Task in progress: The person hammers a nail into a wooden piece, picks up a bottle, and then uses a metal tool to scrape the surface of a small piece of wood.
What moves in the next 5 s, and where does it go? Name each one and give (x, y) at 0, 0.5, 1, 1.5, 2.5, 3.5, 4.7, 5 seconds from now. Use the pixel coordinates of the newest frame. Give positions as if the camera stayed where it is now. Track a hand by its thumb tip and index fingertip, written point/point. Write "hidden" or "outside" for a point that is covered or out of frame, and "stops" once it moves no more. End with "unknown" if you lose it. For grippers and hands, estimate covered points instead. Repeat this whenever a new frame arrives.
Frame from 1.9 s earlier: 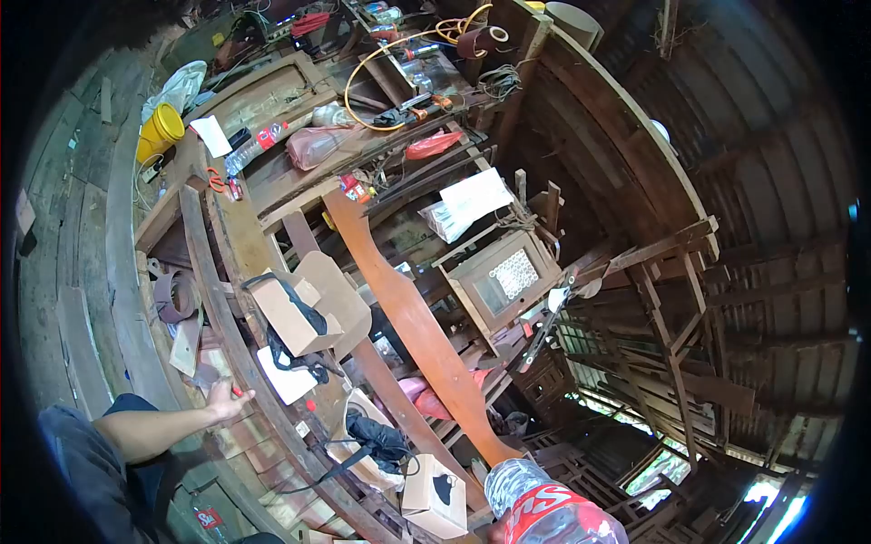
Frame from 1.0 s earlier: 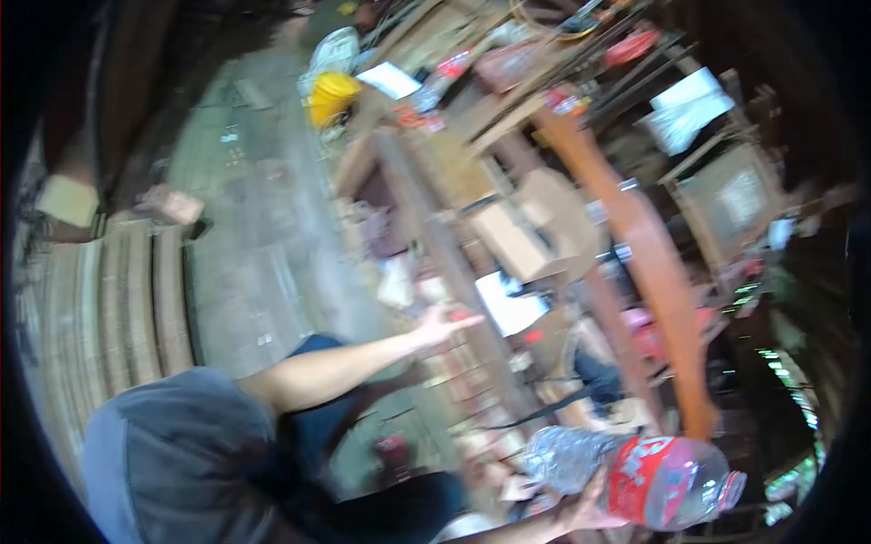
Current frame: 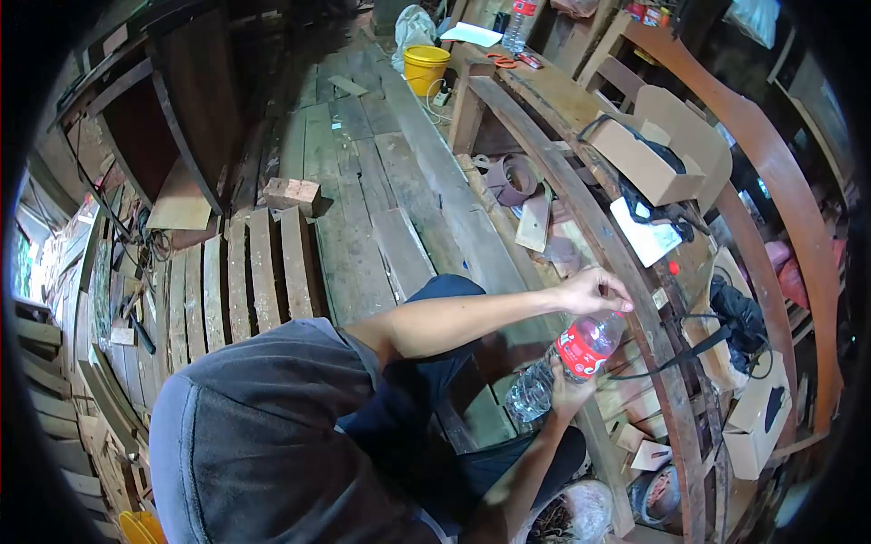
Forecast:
clear plastic water bottle with red label: (572, 360) (574, 369) (560, 375) (567, 371) (609, 371) (624, 401) stops
red bottle cap: (619, 305) (629, 318) (624, 327) (623, 323) (627, 338) hidden hidden hidden
left hand: (628, 309)/(629, 305) (629, 316)/(638, 314) (625, 317)/(638, 327) (621, 316)/(628, 323) (579, 296)/(580, 282) (559, 333)/(551, 315) stops
right hand: (556, 359)/(578, 349) (559, 364)/(578, 357) (550, 393)/(576, 355) (553, 384)/(573, 354) (596, 375)/(614, 368) (617, 395)/(626, 416) (558, 361)/(565, 363) (548, 365)/(552, 365)

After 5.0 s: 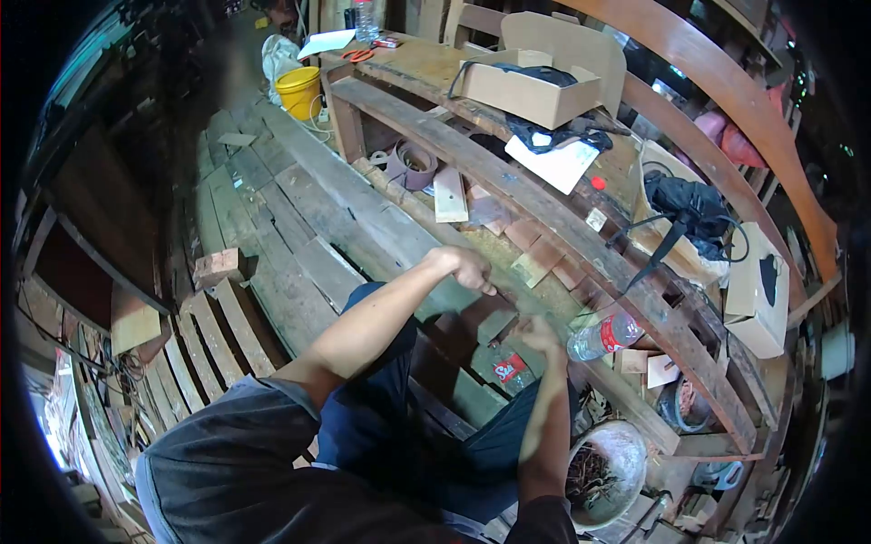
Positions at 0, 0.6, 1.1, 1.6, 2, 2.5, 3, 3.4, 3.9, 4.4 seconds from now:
left hand: (493, 295)/(479, 281) (499, 306)/(488, 292) (504, 308)/(492, 291) (500, 302)/(492, 289) (496, 307)/(491, 288) (508, 316)/(497, 298) (511, 323)/(504, 307) (521, 316)/(515, 302) (491, 311)/(478, 291) (513, 317)/(493, 295)

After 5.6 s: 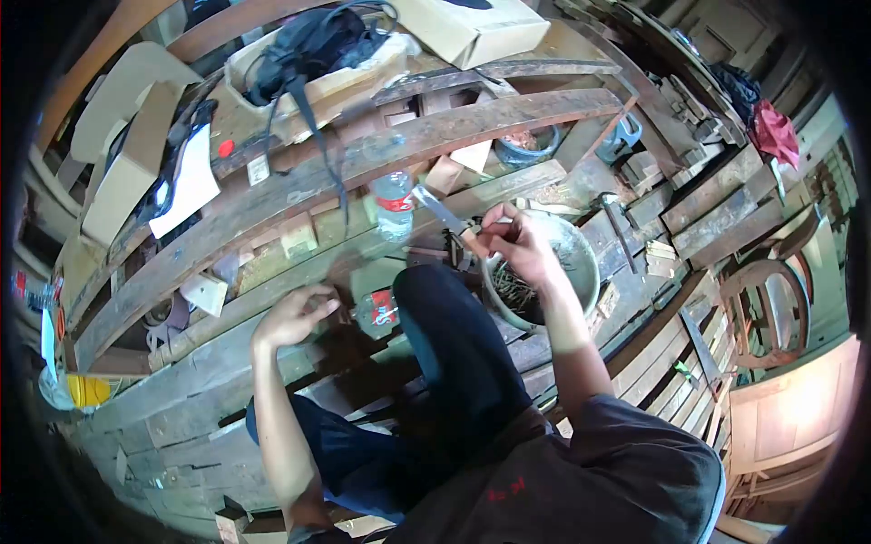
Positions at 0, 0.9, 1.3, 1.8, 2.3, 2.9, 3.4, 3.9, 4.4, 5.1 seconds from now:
small knife with wooden handle: (452, 223) (332, 288) (329, 264) (310, 262) hidden hidden hidden hidden hidden outside
right hand: (489, 242)/(487, 226) (350, 312)/(348, 305) (358, 304)/(352, 314) (344, 300)/(336, 312) unknown

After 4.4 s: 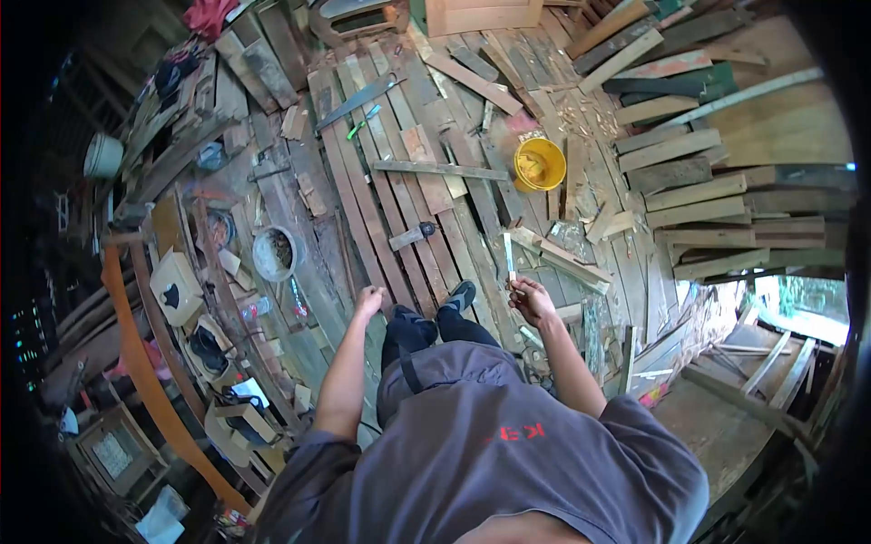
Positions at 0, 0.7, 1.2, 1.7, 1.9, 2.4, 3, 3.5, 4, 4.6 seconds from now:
small knife with wooden handle: (510, 264) (432, 239) (413, 239) (411, 237) (411, 238) (409, 236) (413, 239) (386, 233) (377, 244) (375, 243)
grey rectangular sharpening block: (406, 238) (406, 238) (406, 238) (405, 239) (405, 240) (406, 240) (406, 240) (374, 247) stops
left hand: (382, 287)/(383, 296) (375, 278)/(373, 279) (384, 255)/(379, 241) (399, 250)/(388, 239) (401, 253)/(389, 243) (401, 253)/(389, 243) (402, 254)/(390, 243) (373, 260)/(360, 255) stops
right hand: (514, 281)/(511, 280) (436, 246)/(440, 248) (420, 244)/(419, 241) (418, 251)/(417, 239) (419, 250)/(416, 238) (417, 250)/(413, 237) (416, 249)/(410, 238) (399, 242)/(392, 234) (391, 254)/(380, 244) (390, 253)/(377, 242)

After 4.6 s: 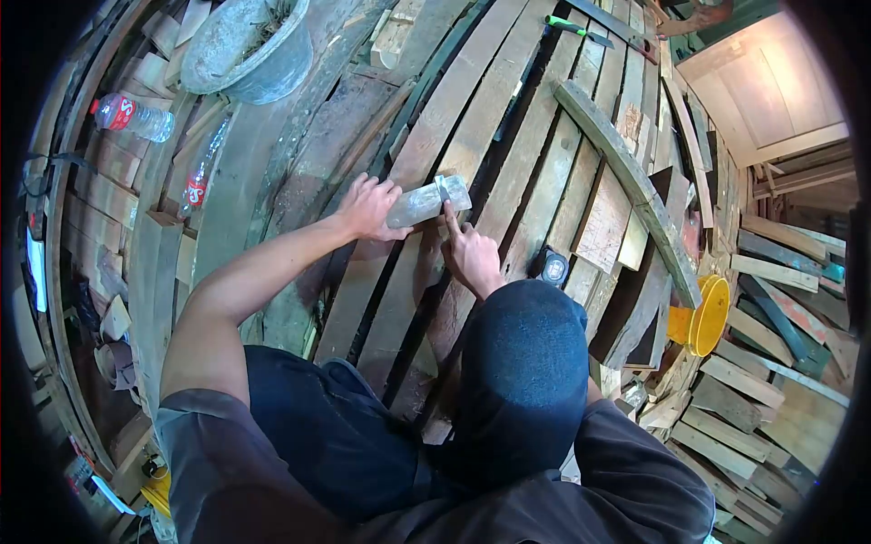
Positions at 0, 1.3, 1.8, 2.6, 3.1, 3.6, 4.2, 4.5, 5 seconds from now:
small knife with wooden handle: (445, 199) (439, 197) (442, 211) (445, 220) (443, 221) (438, 224) (464, 223) (469, 208) (441, 214)
right hand: (451, 246)/(452, 200) (428, 222)/(438, 177) (433, 253)/(441, 199) (442, 258)/(443, 195) (444, 259)/(448, 206) (433, 249)/(441, 245) (462, 227)/(458, 229) (472, 222)/(465, 221) (443, 235)/(435, 237)

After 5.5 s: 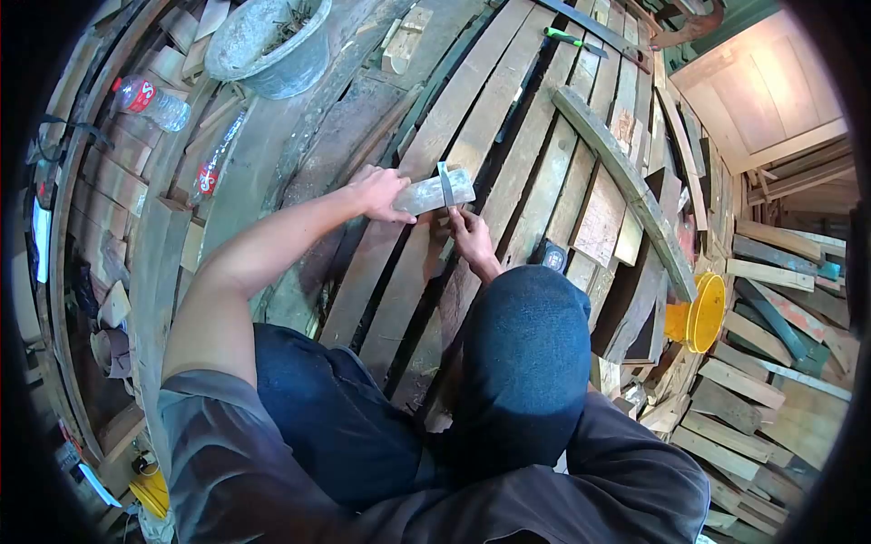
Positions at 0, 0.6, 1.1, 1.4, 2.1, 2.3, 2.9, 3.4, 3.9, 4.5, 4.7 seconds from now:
small knife with wooden handle: (448, 194) (448, 197) (445, 201) (442, 197) (447, 211) (447, 196) (446, 217) (458, 192) (458, 198) stops
left hand: (411, 224)/(396, 189) (412, 222)/(401, 186) (412, 222)/(400, 186) (412, 220)/(400, 180) (413, 224)/(404, 183) (413, 221)/(404, 180) (412, 223)/(401, 184) (422, 151)/(420, 158) (453, 171)/(448, 177) stops
right hand: (452, 209)/(448, 218) (456, 211)/(454, 230) (449, 216)/(445, 231) (444, 216)/(439, 227) (449, 224)/(445, 240) (452, 211)/(446, 228) (450, 230)/(445, 249) (465, 216)/(455, 235) stops

